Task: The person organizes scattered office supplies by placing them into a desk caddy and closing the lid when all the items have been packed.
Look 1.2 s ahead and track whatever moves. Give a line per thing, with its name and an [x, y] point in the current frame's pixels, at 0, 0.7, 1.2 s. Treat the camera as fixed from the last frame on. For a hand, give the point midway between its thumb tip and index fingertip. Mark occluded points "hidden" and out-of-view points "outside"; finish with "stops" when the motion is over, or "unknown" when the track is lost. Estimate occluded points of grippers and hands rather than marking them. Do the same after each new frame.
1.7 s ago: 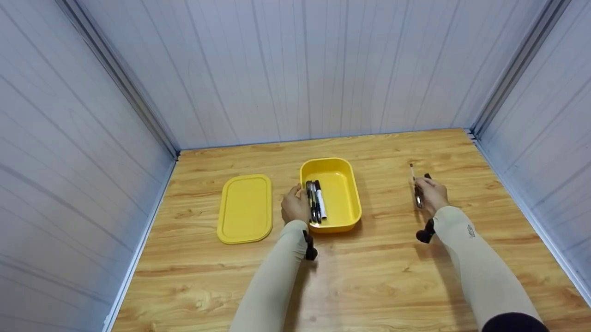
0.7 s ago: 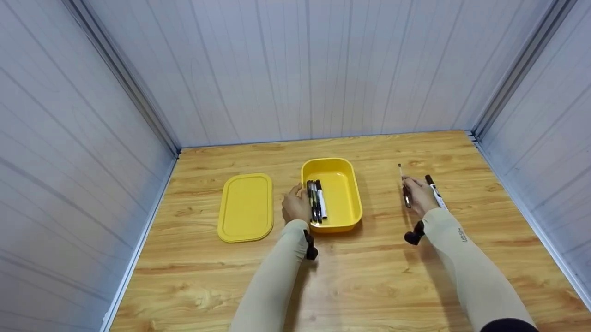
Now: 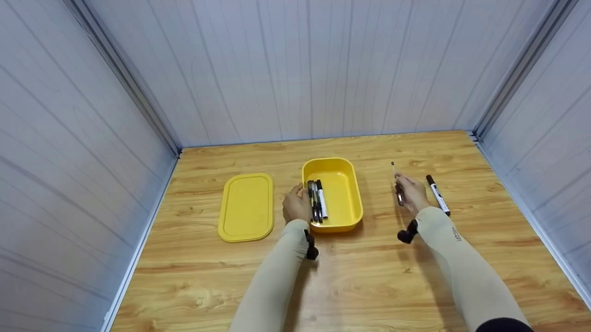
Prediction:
clear pen with black grip: [397, 184] [388, 184] [378, 184]
right hand: [395, 173] [386, 171] [376, 172]

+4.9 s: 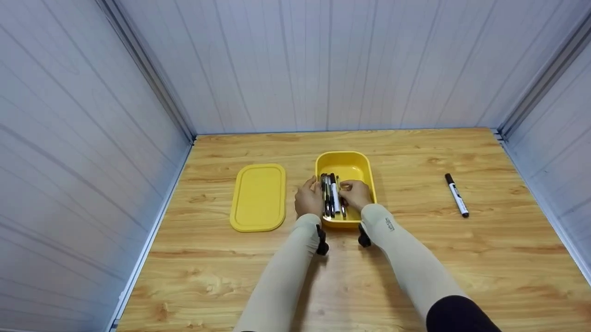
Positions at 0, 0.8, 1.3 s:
right hand: [336, 186] [337, 183] [352, 171]

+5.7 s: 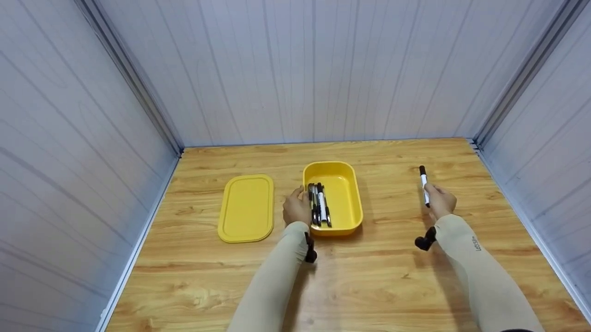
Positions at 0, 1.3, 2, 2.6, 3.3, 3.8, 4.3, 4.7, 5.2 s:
white marker with black cap: [425, 186] [404, 183] [390, 185] [378, 187] [368, 186] [359, 187] [351, 190] [341, 195] [334, 197]
right hand: [424, 183] [402, 183] [388, 183] [376, 185] [366, 185] [357, 185] [348, 187] [337, 193] [331, 195]

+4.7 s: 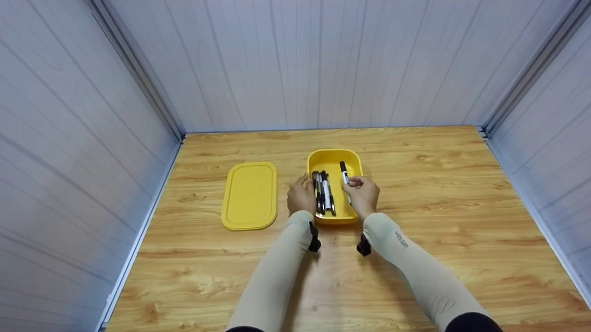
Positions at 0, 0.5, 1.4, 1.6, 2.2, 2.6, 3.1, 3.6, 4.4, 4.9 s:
white marker with black cap: [347, 184] [339, 186] [337, 186] [337, 187] [335, 189] [334, 187] [334, 188] [349, 187] stops
right hand: [342, 181] [336, 183] [333, 183] [332, 184] [331, 186] [331, 187] [330, 179] [357, 166] stops

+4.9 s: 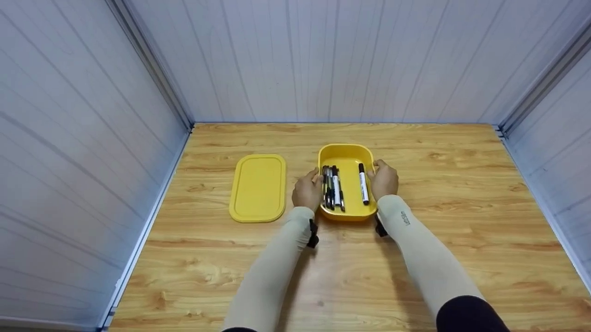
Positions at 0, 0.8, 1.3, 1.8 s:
left hand: [316, 170] [228, 200] [230, 206] [230, 207]

